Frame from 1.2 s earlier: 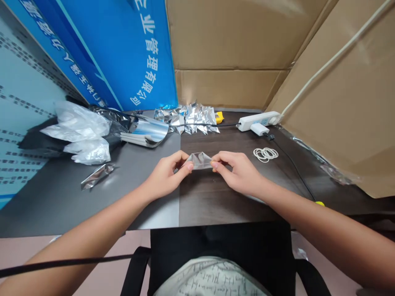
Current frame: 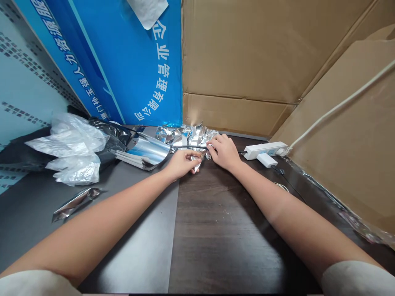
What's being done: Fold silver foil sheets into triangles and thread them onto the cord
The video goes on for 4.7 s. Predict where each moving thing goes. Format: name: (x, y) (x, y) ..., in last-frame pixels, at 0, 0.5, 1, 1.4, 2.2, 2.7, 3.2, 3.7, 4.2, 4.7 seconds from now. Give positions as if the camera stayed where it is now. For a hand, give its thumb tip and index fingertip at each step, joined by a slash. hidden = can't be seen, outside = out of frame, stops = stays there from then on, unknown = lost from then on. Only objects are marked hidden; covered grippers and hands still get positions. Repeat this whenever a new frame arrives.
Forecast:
folded silver foil triangle: (197, 163) (198, 159) (198, 144) (201, 135) hidden hidden hidden hidden hidden hidden
white-backed silver foil sheet: hidden hidden hidden hidden (151, 150) (146, 149) (201, 141) (205, 175) (204, 180) (207, 179)
left hand: (202, 160)/(203, 157) (202, 159)/(203, 156) (206, 153)/(201, 146) (204, 150)/(202, 147) (141, 157)/(152, 151) (138, 151)/(146, 142) (196, 137)/(185, 133) (189, 166)/(185, 150) (189, 169)/(187, 158) (183, 175)/(193, 167)
right hand: (209, 147)/(206, 145) (208, 150)/(204, 148) (208, 150)/(205, 148) (210, 150)/(204, 147) (211, 148)/(205, 146) (212, 148)/(206, 148) (213, 153)/(201, 144) (217, 175)/(214, 169) (219, 180)/(218, 164) (221, 175)/(221, 168)

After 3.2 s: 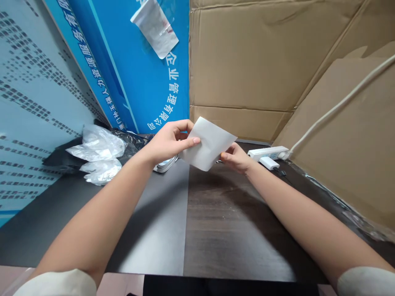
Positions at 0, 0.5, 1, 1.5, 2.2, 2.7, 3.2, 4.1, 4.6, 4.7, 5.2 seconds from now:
white-backed silver foil sheet: (209, 144) (212, 175) (211, 179) (214, 179) (214, 189) (212, 183) (211, 179) (216, 175) (217, 182) (218, 184) (218, 191)
left hand: (204, 141)/(196, 138) (198, 166)/(194, 153) (198, 169)/(195, 160) (192, 175)/(201, 168) (201, 183)/(205, 178) (197, 178)/(205, 177) (200, 184)/(207, 179) (212, 187)/(211, 181) (217, 192)/(210, 166) (216, 188)/(210, 167) (216, 186)/(208, 189)
right hand: (219, 154)/(208, 148) (222, 173)/(219, 170) (225, 179)/(224, 165) (226, 175)/(226, 169) (223, 180)/(219, 173) (224, 203)/(216, 179) (225, 183)/(215, 179) (221, 184)/(237, 193) (225, 177)/(231, 171) (224, 177)/(230, 170) (222, 179)/(224, 170)

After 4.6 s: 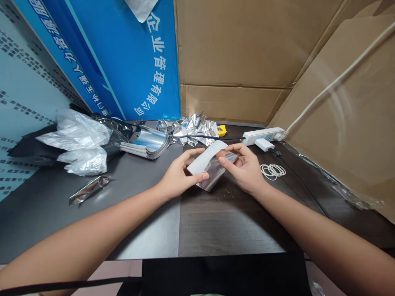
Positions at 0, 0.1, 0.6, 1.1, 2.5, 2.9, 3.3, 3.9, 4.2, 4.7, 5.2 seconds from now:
white-backed silver foil sheet: (210, 164) (211, 167) (211, 174) (206, 190) (203, 189) (202, 182) (199, 177) (194, 171) (194, 175) (194, 178) (193, 182)
left hand: (210, 174)/(203, 150) (209, 171)/(203, 151) (209, 168)/(201, 172) (210, 172)/(201, 175) (206, 167)/(197, 173) (204, 163)/(196, 168) (199, 158)/(193, 162) (191, 154)/(187, 159) (191, 160)/(190, 163) (192, 164)/(192, 158) (197, 191)/(194, 178)
right hand: (218, 158)/(225, 153) (218, 158)/(224, 152) (216, 161)/(218, 152) (206, 177)/(203, 163) (211, 167)/(214, 175) (209, 169)/(217, 178) (204, 176)/(214, 182) (205, 186)/(204, 167) (209, 188)/(199, 181) (203, 192)/(195, 174) (203, 192)/(195, 173)

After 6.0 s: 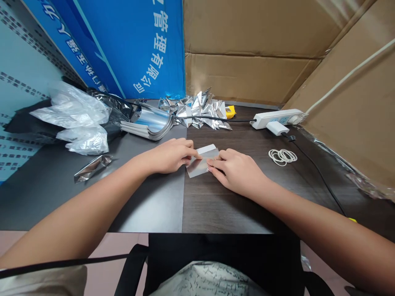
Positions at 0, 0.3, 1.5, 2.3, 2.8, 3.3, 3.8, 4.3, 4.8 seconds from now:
left hand: (189, 162)/(197, 164) (199, 166)/(197, 166) (201, 169)/(199, 164) (205, 170)/(200, 163) (204, 170)/(201, 162) (204, 170)/(201, 162) (203, 170)/(201, 162) (197, 171)/(200, 161) (188, 170)/(200, 164)
right hand: (211, 168)/(210, 166) (210, 166)/(212, 167) (203, 170)/(206, 140) (205, 172)/(211, 137) (206, 173)/(207, 140) (207, 172)/(206, 138) (209, 173)/(210, 137) (217, 174)/(218, 134) (224, 172)/(223, 135)

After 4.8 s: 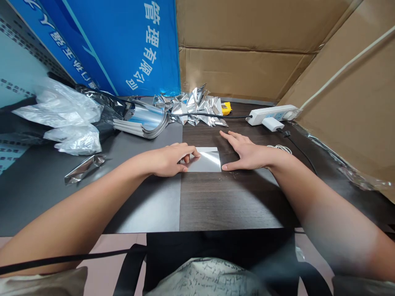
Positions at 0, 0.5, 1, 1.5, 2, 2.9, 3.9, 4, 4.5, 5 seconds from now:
white-backed silver foil sheet: (203, 160) (202, 160) (200, 160) (200, 159) (201, 158) (200, 161) (192, 159) stops
left hand: (185, 168)/(197, 162) (184, 168)/(197, 161) (179, 169)/(194, 148) (187, 167)/(182, 164) (189, 165)/(186, 165) (182, 170)/(192, 168) (176, 175)/(194, 175) stops
right hand: (221, 169)/(219, 132) (207, 170)/(206, 141) (208, 170)/(212, 152) (208, 169)/(213, 160) (211, 164)/(212, 164) (224, 161)/(209, 163) (202, 174)/(194, 161) (199, 174)/(194, 159) stops

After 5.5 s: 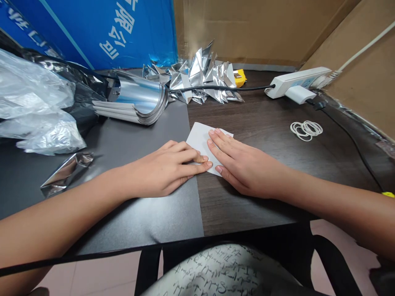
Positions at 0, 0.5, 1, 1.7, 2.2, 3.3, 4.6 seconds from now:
left hand: (192, 172)/(212, 168) (194, 175)/(211, 171) (193, 174)/(211, 174) (195, 175)/(212, 174) (194, 176)/(212, 174) (195, 177)/(214, 175) (202, 185)/(216, 171)
right hand: (217, 168)/(207, 145) (217, 168)/(205, 146) (218, 170)/(202, 148) (217, 170)/(201, 148) (222, 162)/(205, 148) (215, 145)/(204, 131) (212, 160)/(203, 137)

